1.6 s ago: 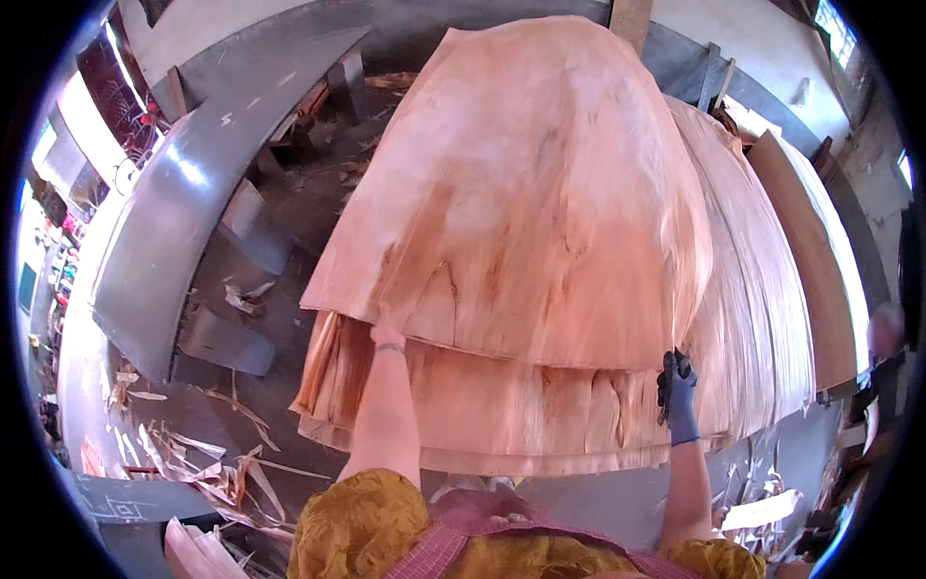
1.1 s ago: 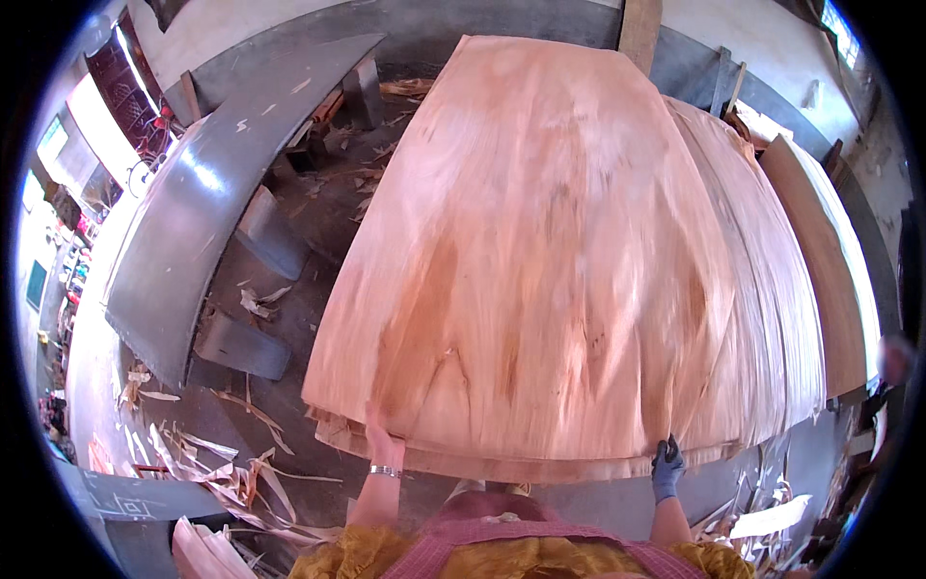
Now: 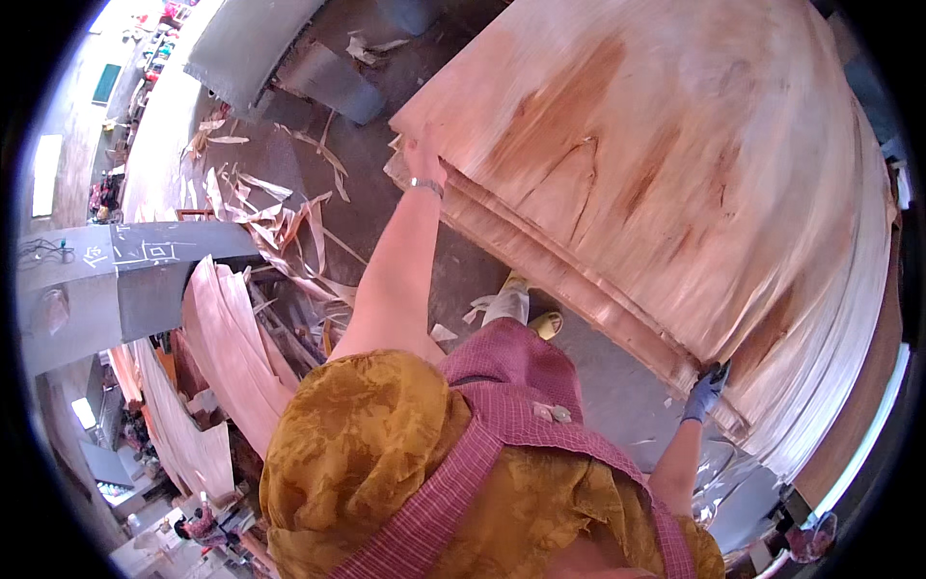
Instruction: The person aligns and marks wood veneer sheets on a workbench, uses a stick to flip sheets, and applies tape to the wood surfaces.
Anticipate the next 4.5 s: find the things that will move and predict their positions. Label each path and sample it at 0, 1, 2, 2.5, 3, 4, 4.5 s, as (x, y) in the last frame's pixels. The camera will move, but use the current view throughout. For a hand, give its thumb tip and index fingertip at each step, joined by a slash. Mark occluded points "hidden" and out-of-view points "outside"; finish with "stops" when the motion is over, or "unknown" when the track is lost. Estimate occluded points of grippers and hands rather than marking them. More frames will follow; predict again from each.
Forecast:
large veneer sheet with a V-shaped crack: (644, 166) (611, 201) (666, 217) stops
long bamboo stick: hidden hidden hidden hidden hidden (719, 449) (830, 375)
left hand: (428, 121)/(422, 126) (410, 150)/(409, 152) (609, 298)/(646, 261) (623, 316)/(664, 293) unknown
right hand: (717, 363)/(727, 357) (706, 363)/(720, 362) (702, 358)/(716, 357) (699, 358)/(712, 358) (697, 356)/(712, 355) (665, 504)/(660, 512) (718, 495)/(713, 499)

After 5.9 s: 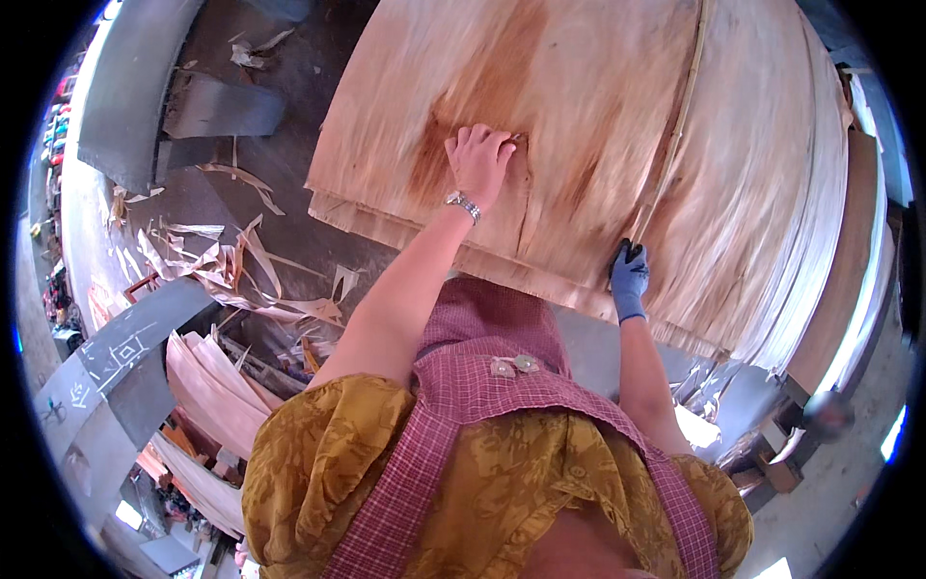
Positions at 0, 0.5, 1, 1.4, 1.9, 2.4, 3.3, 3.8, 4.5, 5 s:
long bamboo stick: (680, 116) (667, 129) (649, 118) hidden hidden hidden (641, 180) stops
small narrow veneer strip: hidden hidden hidden (387, 170) (387, 170) (377, 187) (348, 234) (506, 174) hidden hidden
small utility knife: hidden hidden hidden hidden hidden hidden (388, 243) (528, 199) (522, 167) (528, 199)
left hand: (512, 147)/(507, 138) (500, 125)/(489, 125) (424, 326)/(420, 325) (370, 346)/(370, 343) (359, 347)/(359, 346) (346, 340)/(345, 339) (349, 236)/(353, 242) (356, 103)/(349, 76) (484, 143)/(511, 144) (480, 148)/(503, 144)
right hand: (625, 241)/(631, 251) (628, 239)/(631, 248) (630, 219)/(646, 211) (384, 278)/(384, 270) (389, 195)/(396, 189) (378, 194)/(382, 196) (360, 253)/(363, 244) (494, 195)/(489, 197) (502, 159)/(495, 159) (508, 220)/(507, 226)

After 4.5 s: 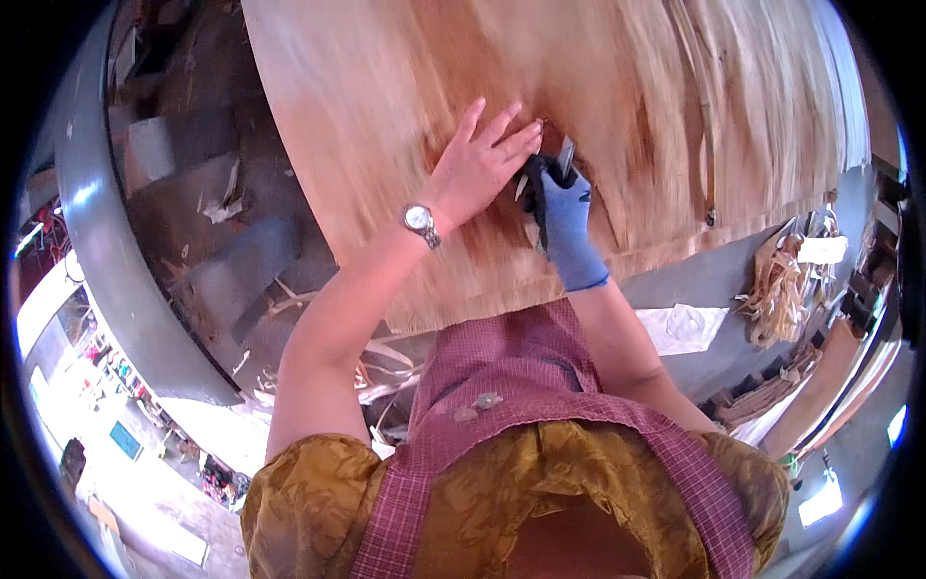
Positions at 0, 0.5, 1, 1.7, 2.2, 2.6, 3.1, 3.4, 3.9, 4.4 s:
long bamboo stick: (703, 109) (703, 109) (680, 23) (106, 256) (120, 366) (116, 379) (112, 376) (119, 365) (128, 358) (129, 372)
small utility knife: (564, 156) (593, 184) hidden hidden hidden hidden hidden hidden hidden hidden
large veneer sheet with dark knots: hidden hidden hidden hidden (111, 298) (111, 298) (111, 298) (111, 298) (142, 327) (126, 324)
left hand: (507, 161)/(535, 139) (506, 164)/(524, 140) (523, 263)/(495, 221) (348, 430)/(334, 423) (206, 550)/(196, 554) (187, 537)/(187, 546) (139, 478)/(135, 482) (144, 401)/(145, 389) (156, 382)/(159, 384) (161, 369)/(161, 362)
right hand: (537, 162)/(530, 166) (589, 222)/(590, 224) (700, 186)/(708, 172) (288, 317)/(285, 293) (186, 380)/(194, 382) (165, 389)/(169, 389) (147, 388)/(150, 389) (153, 386)/(155, 382) (156, 356)/(155, 350) (125, 381)/(121, 372)

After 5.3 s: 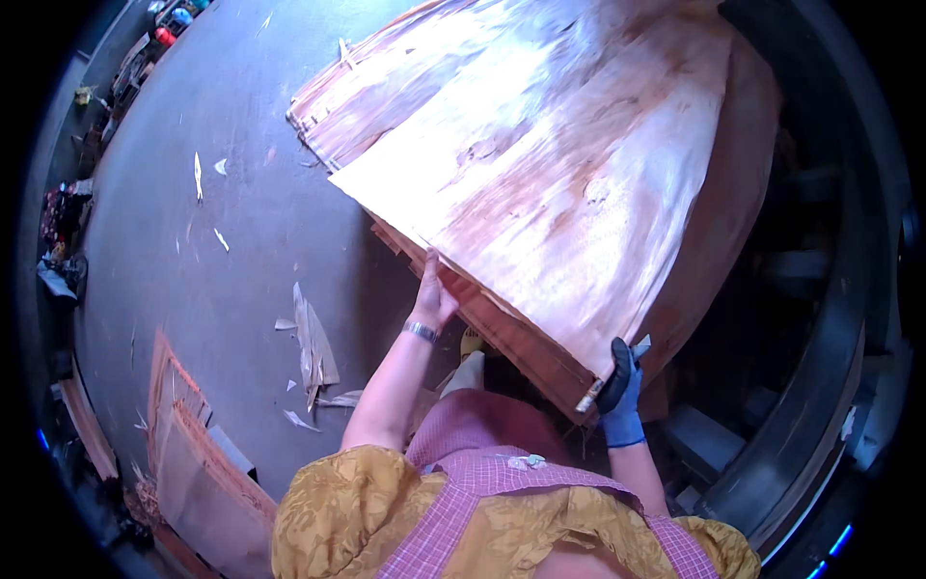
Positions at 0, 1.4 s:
long bamboo stick: (590, 397) (726, 558)
large veneer sheet with dark knots: (564, 188) (800, 421)
left hand: (445, 254)/(472, 260) (758, 524)/(756, 523)
right hand: (616, 340)/(610, 331) (755, 536)/(754, 531)

